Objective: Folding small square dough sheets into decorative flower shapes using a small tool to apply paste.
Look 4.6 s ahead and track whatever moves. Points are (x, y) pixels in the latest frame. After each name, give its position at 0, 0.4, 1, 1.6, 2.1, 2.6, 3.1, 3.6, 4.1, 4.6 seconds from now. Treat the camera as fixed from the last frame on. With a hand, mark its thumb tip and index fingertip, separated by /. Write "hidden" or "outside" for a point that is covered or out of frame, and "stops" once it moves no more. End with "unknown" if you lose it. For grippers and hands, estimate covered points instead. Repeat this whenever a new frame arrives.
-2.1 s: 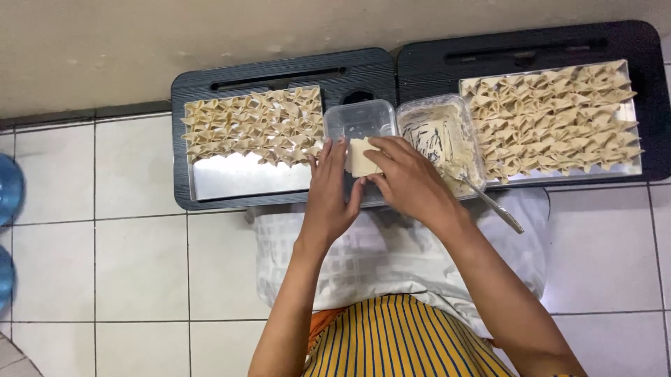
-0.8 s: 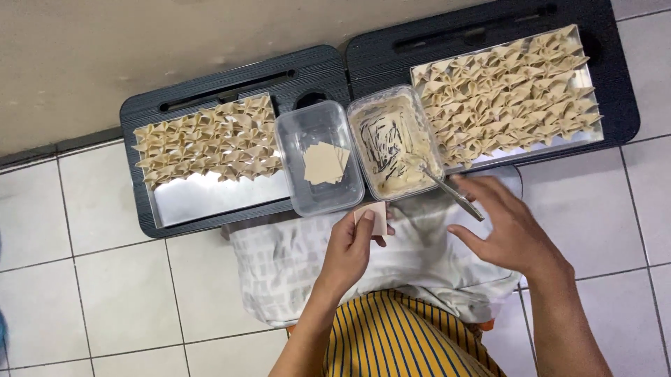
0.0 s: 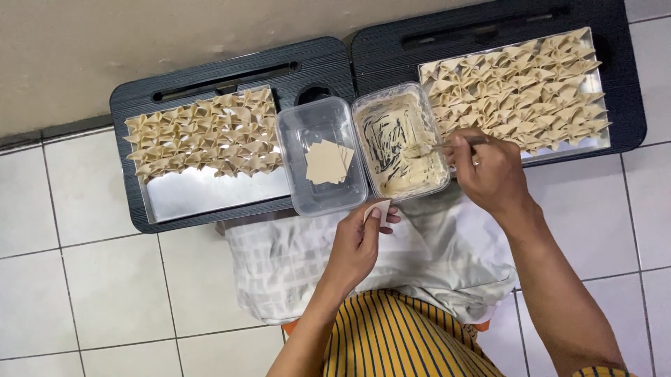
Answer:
square dough sheet: (379, 212) (378, 209) (379, 209) (374, 220) (375, 207) (366, 218) (359, 215) (348, 210) (342, 205) (339, 203)
metal spreading utensil: (446, 146) (432, 144) (446, 144) (495, 123) (456, 177) (471, 197) (459, 226) (444, 224) (444, 216) (437, 216)
left hand: (376, 209)/(394, 202) (374, 208)/(393, 200) (375, 209)/(393, 197) (367, 213)/(386, 197) (354, 198)/(383, 182) (345, 212)/(372, 190) (342, 211)/(361, 237) (334, 215)/(362, 220) (334, 219)/(358, 219) (329, 213)/(354, 217)
right hand: (457, 138)/(449, 147) (444, 130)/(432, 143) (468, 126)/(453, 137) (527, 99)/(516, 115) (481, 157)/(475, 166) (502, 196)/(482, 189) (486, 236)/(472, 226) (476, 243)/(453, 228) (470, 231)/(456, 210) (460, 230)/(446, 226)

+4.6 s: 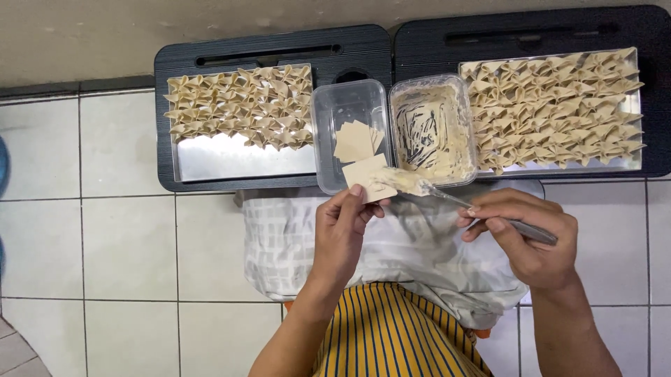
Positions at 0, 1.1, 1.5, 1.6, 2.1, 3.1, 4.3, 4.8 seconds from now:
metal spreading utensil: (464, 204) (470, 212) (468, 218) (468, 221) (475, 220) (486, 202) (470, 220) (470, 224)
left hand: (358, 187)/(382, 196) (359, 196)/(378, 194) (355, 194)/(370, 225) (353, 195)/(379, 212) (356, 195)/(377, 216) (364, 195)/(381, 214) (351, 196)/(377, 188) (351, 198)/(375, 197)
right hand: (487, 220)/(473, 215) (492, 227)/(482, 212) (496, 235)/(477, 223) (496, 239)/(479, 229) (500, 236)/(477, 217) (505, 209)/(480, 202) (490, 234)/(474, 217) (478, 236)/(469, 229)

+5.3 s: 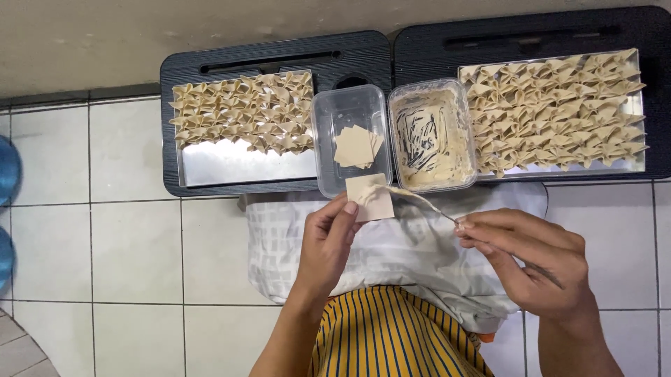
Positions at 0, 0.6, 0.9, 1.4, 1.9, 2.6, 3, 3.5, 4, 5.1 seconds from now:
square dough sheet: (369, 197) (373, 199) (369, 198) (373, 195) (372, 189) (373, 187) (381, 197) (417, 210) (416, 209) (410, 203)
metal spreading utensil: (463, 225) (470, 235) (474, 230) (475, 232) (489, 214) (499, 227) (497, 168) (455, 150) (463, 151) (541, 132)
left hand: (354, 203)/(369, 224) (355, 208)/(359, 232) (351, 198)/(357, 230) (358, 201)/(382, 208) (357, 192)/(380, 197) (357, 190)/(373, 206) (365, 195)/(374, 220) (405, 202)/(420, 214) (404, 202)/(420, 213) (397, 199)/(405, 226)
right hand: (473, 241)/(466, 229) (482, 248)/(468, 232) (485, 249)/(471, 235) (482, 240)/(472, 226) (506, 219)/(496, 211) (515, 231)/(505, 219) (501, 165)/(499, 162) (460, 144)/(455, 144) (470, 146)/(462, 148) (558, 121)/(554, 125)

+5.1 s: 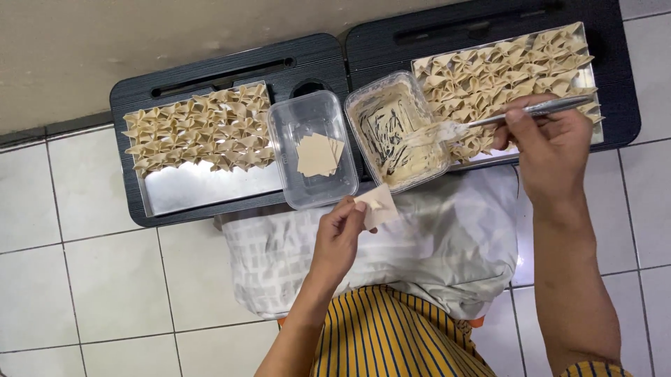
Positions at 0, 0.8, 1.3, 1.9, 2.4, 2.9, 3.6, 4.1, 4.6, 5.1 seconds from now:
square dough sheet: (376, 206) (357, 198) (357, 195) (350, 196) (343, 192) (339, 191) (341, 187) (343, 192) (342, 189) (348, 195)
metal spreading utensil: (493, 119) (468, 176) (455, 206) (447, 227) (439, 221) (436, 215) (437, 211) (438, 211) (443, 215) (440, 216)
left hand: (363, 204)/(375, 230) (342, 203)/(356, 227) (343, 203)/(361, 223) (334, 201)/(351, 227) (326, 203)/(347, 219) (327, 206)/(350, 198) (327, 203)/(350, 197) (324, 204)/(350, 200) (329, 206)/(352, 194) (327, 203)/(359, 200)
right hand: (507, 107)/(504, 112) (480, 177)/(467, 173) (468, 213)/(452, 203) (459, 238)/(443, 222) (446, 231)/(431, 225) (448, 229)/(435, 213) (452, 224)/(436, 212) (454, 219)/(439, 209) (453, 222)/(440, 209) (452, 232)/(441, 220)

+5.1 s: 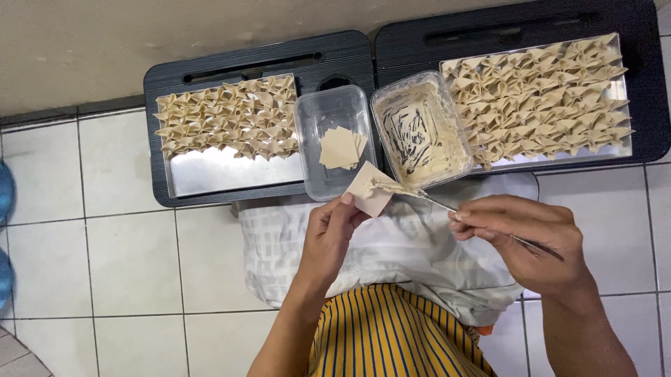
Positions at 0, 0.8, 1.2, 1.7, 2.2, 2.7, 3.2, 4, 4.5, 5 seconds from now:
square dough sheet: (371, 188) (365, 190) (362, 191) (369, 189) (375, 190) (365, 189) (365, 186) (364, 188) (359, 189) (354, 185)
left hand: (350, 194)/(381, 194) (347, 201)/(373, 199) (343, 203)/(369, 201) (354, 199)/(379, 196) (361, 199)/(381, 204) (346, 195)/(369, 198) (350, 194)/(352, 226) (349, 197)/(370, 199) (344, 195)/(367, 196) (342, 199)/(350, 224)
right hand: (474, 231)/(464, 218) (474, 231)/(458, 216) (474, 228)/(468, 225) (476, 232)/(469, 216) (469, 220)/(462, 210) (469, 229)/(459, 222) (464, 235)/(450, 224) (471, 235)/(454, 231) (463, 245)/(447, 226) (461, 235)/(444, 211)

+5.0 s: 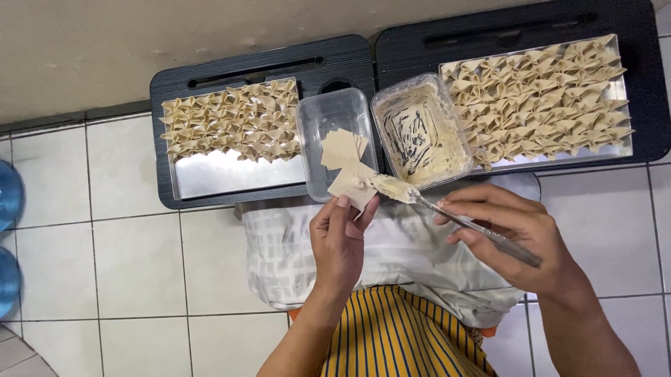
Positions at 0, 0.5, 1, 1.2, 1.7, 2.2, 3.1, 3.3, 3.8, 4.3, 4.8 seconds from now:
square dough sheet: (354, 185) (365, 186) (361, 181) (359, 178) (362, 179) (369, 188) (408, 203) stops
metal spreading utensil: (453, 217) (459, 219) (471, 211) (468, 213) (496, 189) (482, 152) (446, 149) (456, 144) (475, 140) (449, 149) (466, 146)
left hand: (343, 199)/(351, 224) (341, 195)/(366, 187) (341, 187)/(360, 181) (340, 183)/(358, 181) (339, 186)/(362, 182) (345, 187)/(367, 197) (389, 193)/(409, 201) (389, 196)/(410, 203) (386, 200)/(405, 211) (389, 196)/(411, 201) (393, 196)/(411, 200)
right hand: (459, 233)/(442, 210) (462, 230)/(445, 220) (476, 225)/(458, 213) (472, 225)/(454, 217) (492, 205)/(486, 184) (489, 146)/(475, 151) (449, 139)/(442, 149) (465, 134)/(456, 142) (481, 133)/(472, 136) (451, 139)/(442, 150) (477, 136)/(467, 142)

